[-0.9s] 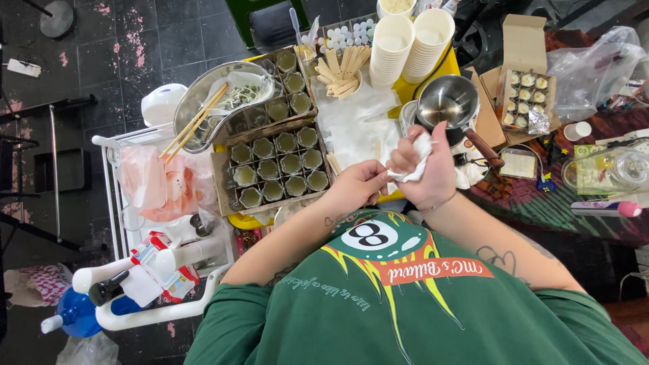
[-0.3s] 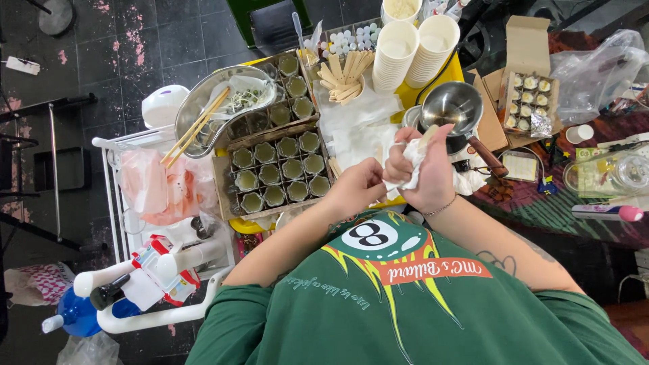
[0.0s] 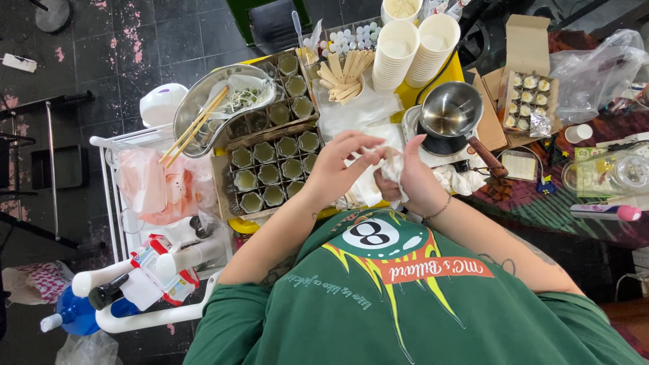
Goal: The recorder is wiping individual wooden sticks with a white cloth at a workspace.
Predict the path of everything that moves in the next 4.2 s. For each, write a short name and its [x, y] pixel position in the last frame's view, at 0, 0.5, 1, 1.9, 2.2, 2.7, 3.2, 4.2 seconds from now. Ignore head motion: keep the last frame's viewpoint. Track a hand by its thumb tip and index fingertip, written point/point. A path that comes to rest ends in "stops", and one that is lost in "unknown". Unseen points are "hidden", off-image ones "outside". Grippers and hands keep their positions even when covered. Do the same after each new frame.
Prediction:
white cloth: [394, 171] [396, 179] [420, 181] [420, 178] [423, 178] [398, 156] [406, 155] [394, 182]
flat wooden stick: [388, 156] [352, 123] hidden hidden hidden hidden hidden hidden
flat wooden stick: hidden [382, 160] [382, 160] [383, 153] [383, 150] [386, 157] [389, 160] [395, 168]
left hand: [374, 160]/[377, 137] [333, 99]/[336, 101] [341, 55]/[333, 57] [385, 175]/[375, 160] [381, 166]/[372, 152] [378, 173]/[380, 170] [386, 175]/[392, 184] [383, 159]/[385, 154]
right hand: [421, 131]/[379, 164] [422, 144]/[380, 175] [445, 147]/[401, 177] [446, 141]/[403, 172] [448, 144]/[407, 172] [433, 126]/[391, 130] [437, 112]/[401, 129] [418, 139]/[378, 168]

